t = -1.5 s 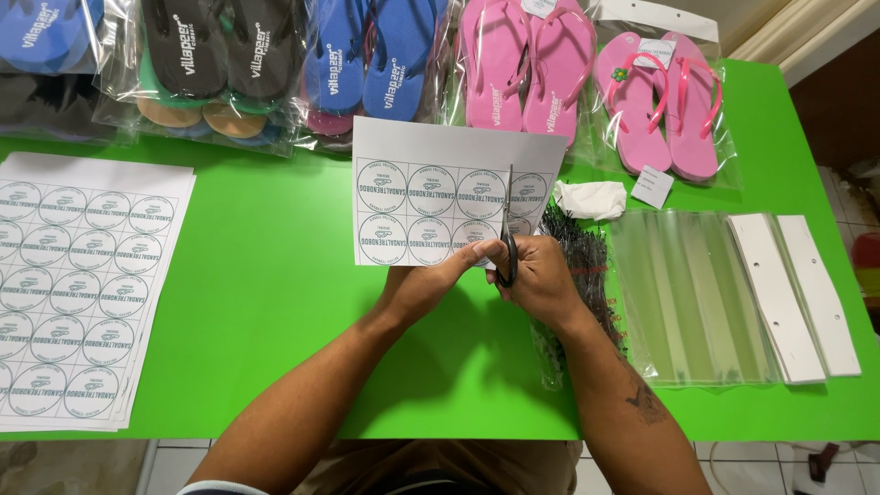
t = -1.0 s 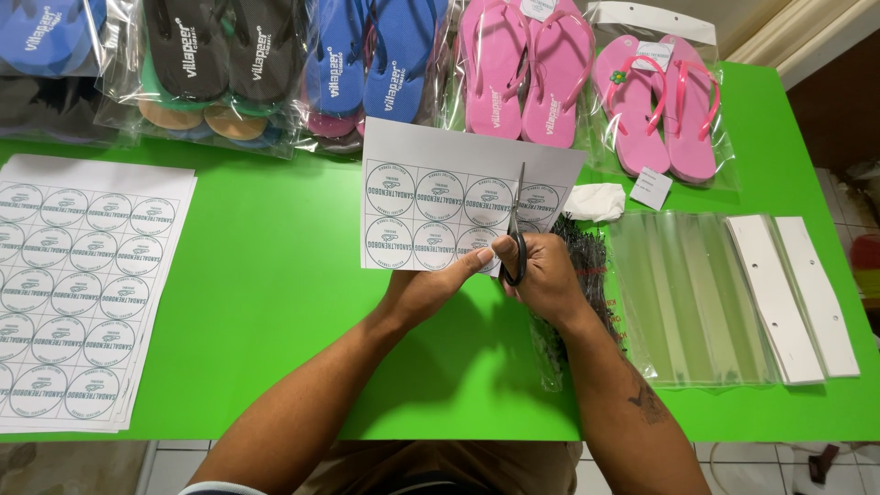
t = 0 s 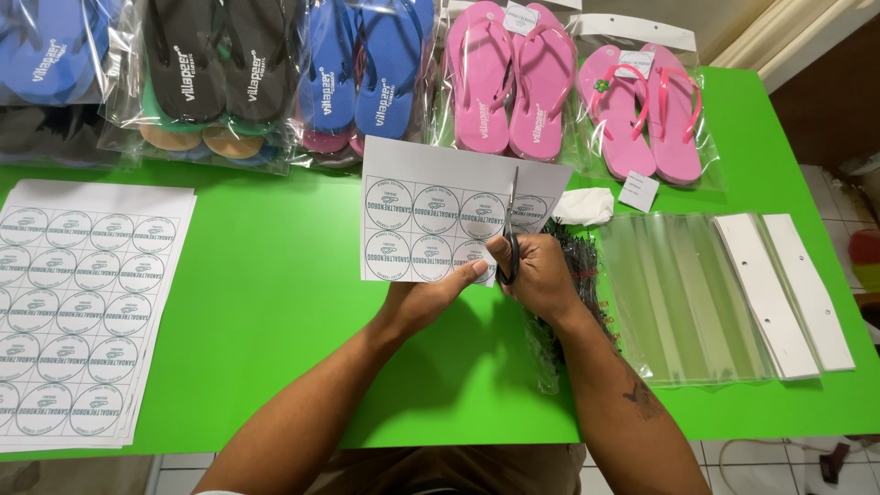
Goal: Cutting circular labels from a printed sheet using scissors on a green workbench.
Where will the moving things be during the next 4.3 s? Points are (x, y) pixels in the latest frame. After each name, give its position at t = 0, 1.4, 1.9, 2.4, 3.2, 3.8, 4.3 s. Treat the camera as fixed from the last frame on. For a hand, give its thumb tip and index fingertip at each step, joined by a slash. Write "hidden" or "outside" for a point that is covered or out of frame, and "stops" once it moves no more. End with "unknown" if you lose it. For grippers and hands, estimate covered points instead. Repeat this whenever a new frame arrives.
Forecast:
black-handled scissors: (509, 234) (510, 228) (533, 218) (582, 211) (533, 214) (535, 224) (546, 222)
small printed sheet of circular labels: (440, 212) (440, 213) (337, 222) (316, 238) stops
narrow printed label strip: hidden hidden (481, 230) (481, 230) (478, 213) (439, 213) (446, 211)
left hand: (499, 258)/(477, 225) (503, 255)/(472, 225) (354, 205)/(394, 214) (486, 273)/(485, 267) (475, 260)/(450, 216) (450, 222)/(447, 228) (461, 227)/(456, 231)
right hand: (489, 230)/(504, 287) (490, 227)/(498, 275) (514, 215)/(498, 254) (579, 190)/(547, 193) (497, 229)/(533, 204) (484, 235)/(513, 214) (497, 227)/(529, 205)

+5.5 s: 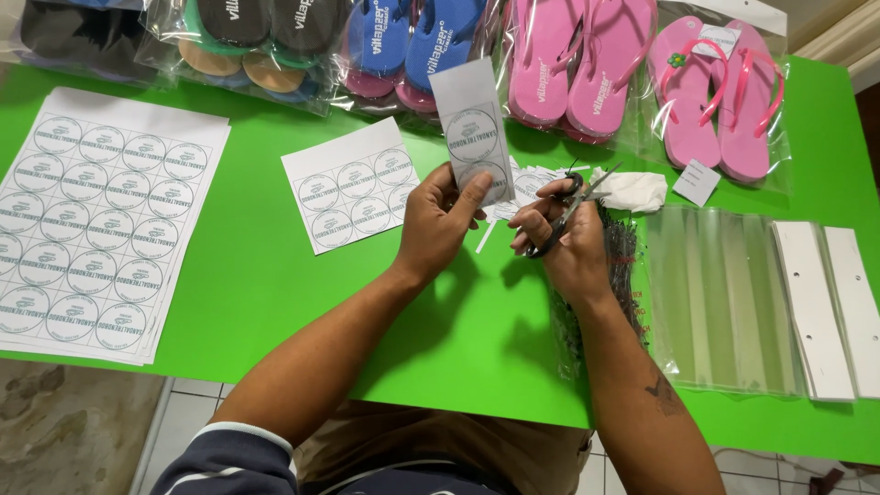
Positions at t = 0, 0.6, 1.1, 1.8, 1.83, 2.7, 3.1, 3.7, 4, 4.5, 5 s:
black-handled scissors: (568, 209) (510, 244) (508, 244) (506, 243) stops
left hand: (488, 173)/(486, 186) (477, 158)/(463, 165) (487, 171)/(472, 180) (486, 169)/(474, 176) (486, 169)/(474, 176) (485, 168)/(472, 174) (484, 165)/(471, 171) (483, 165)/(470, 171) (484, 164)/(475, 171) (489, 173)/(482, 176) (487, 172)/(481, 172)
right hand: (525, 212)/(542, 196) (489, 246)/(494, 287) stops

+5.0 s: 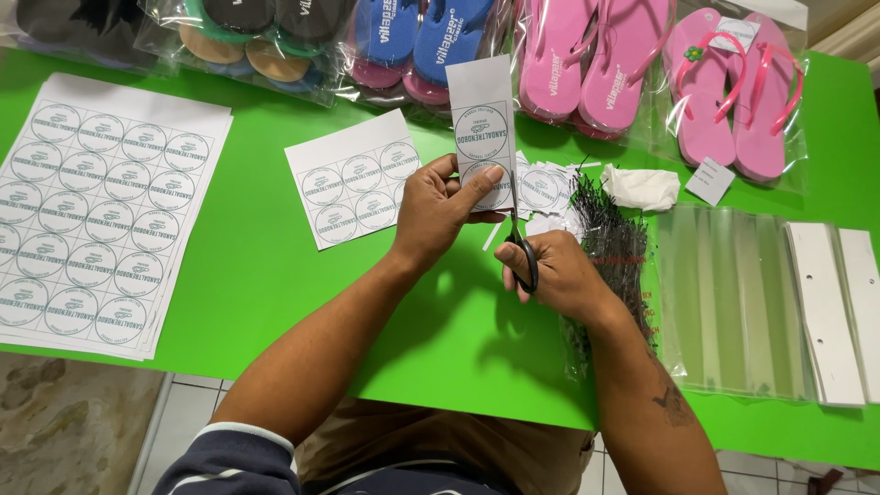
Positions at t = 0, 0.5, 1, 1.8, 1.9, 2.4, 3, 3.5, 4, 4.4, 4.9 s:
narrow printed label strip: (483, 133) (481, 132) (494, 140) (490, 141) (491, 141) (496, 144) (489, 151) (485, 156) (462, 130) (477, 147) (502, 169)
left hand: (499, 168)/(492, 168) (497, 166)/(491, 170) (505, 177)/(499, 177) (505, 175)/(500, 175) (505, 175)/(500, 175) (507, 182)/(504, 181) (493, 161)/(488, 164) (477, 154)/(471, 167) (458, 142)/(452, 151) (479, 160)/(474, 156) (512, 185)/(495, 170)

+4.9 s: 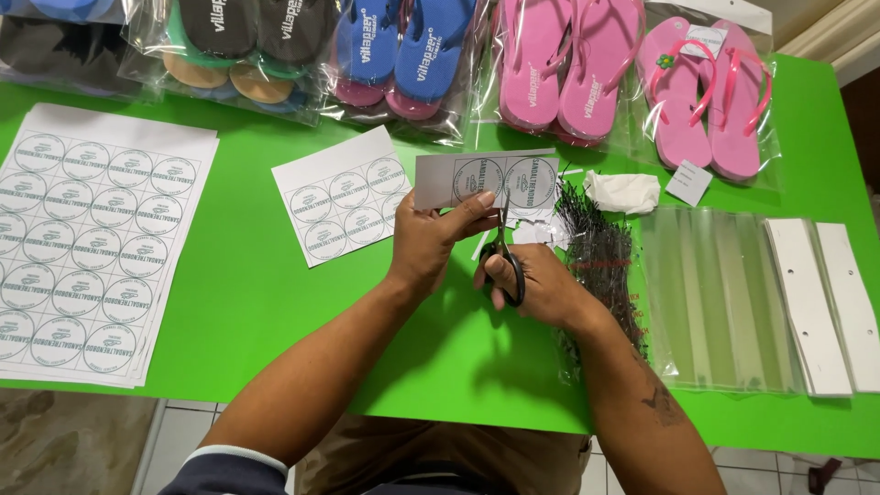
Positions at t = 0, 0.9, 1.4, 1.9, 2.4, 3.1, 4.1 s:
narrow printed label strip: (485, 182) (486, 185) (485, 185) (481, 181) (476, 182) (487, 189) (494, 197)

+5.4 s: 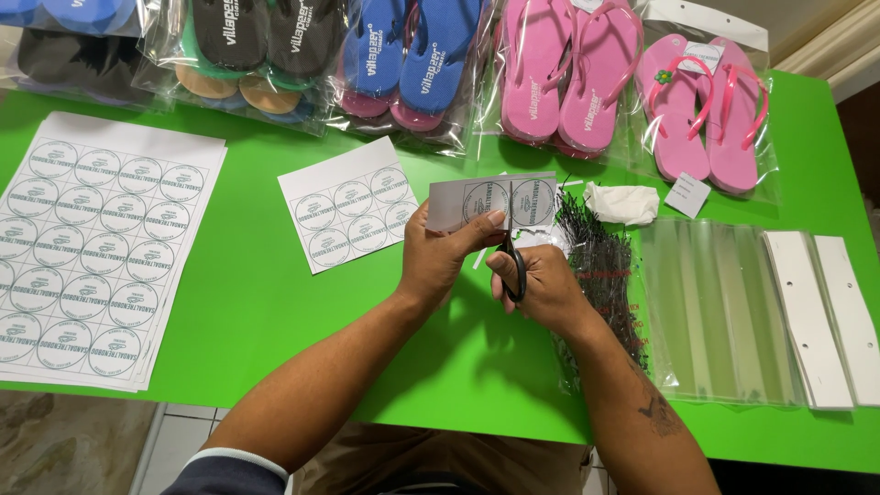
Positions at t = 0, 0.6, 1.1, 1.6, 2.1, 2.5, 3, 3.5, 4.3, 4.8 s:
black-handled scissors: (509, 245) (516, 243) (515, 242) (515, 240) (516, 242) (515, 242) (500, 262) (511, 250) (495, 262) (502, 259)
narrow printed label strip: (492, 203) (497, 211) (480, 209) (473, 204) (481, 182) (447, 156) (448, 159) (454, 160) (460, 176) (472, 180)
left hand: (503, 216)/(486, 201) (507, 227)/(490, 208) (509, 229)/(493, 204) (504, 222)/(487, 201) (478, 186)/(469, 189) (467, 189)/(409, 152) (455, 177)/(448, 172) (463, 181)/(445, 171) (478, 197)/(460, 187) (485, 200)/(464, 187)
right hand: (489, 251)/(494, 295) (496, 246)/(498, 289) (493, 245)/(497, 291) (492, 245)/(497, 288) (498, 243)/(493, 284) (496, 244)/(492, 282) (487, 265)/(487, 311) (499, 245)/(487, 294) (483, 263)/(482, 310) (491, 257)/(487, 306)

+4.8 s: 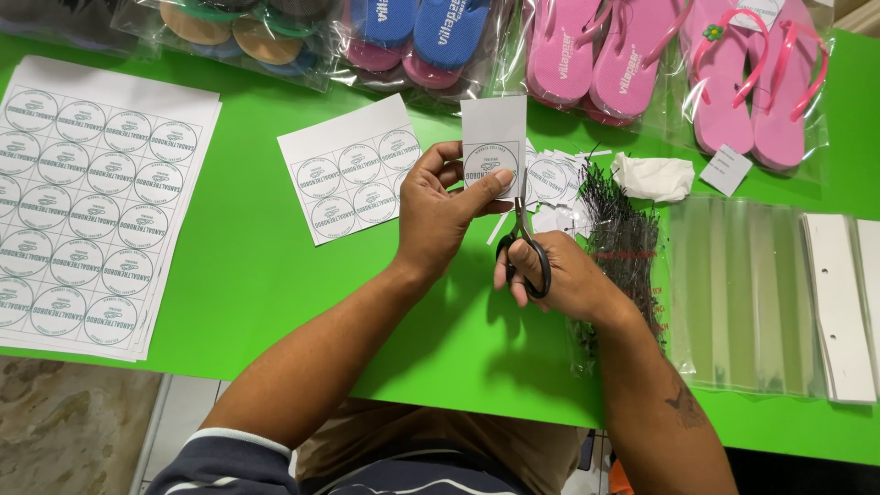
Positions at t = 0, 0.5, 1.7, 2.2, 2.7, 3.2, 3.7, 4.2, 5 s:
right hand: (510, 235)/(502, 286) (506, 237)/(501, 287) (507, 235)/(501, 286) (504, 235)/(504, 290) (501, 234)/(505, 289) (495, 234)/(505, 288) stops

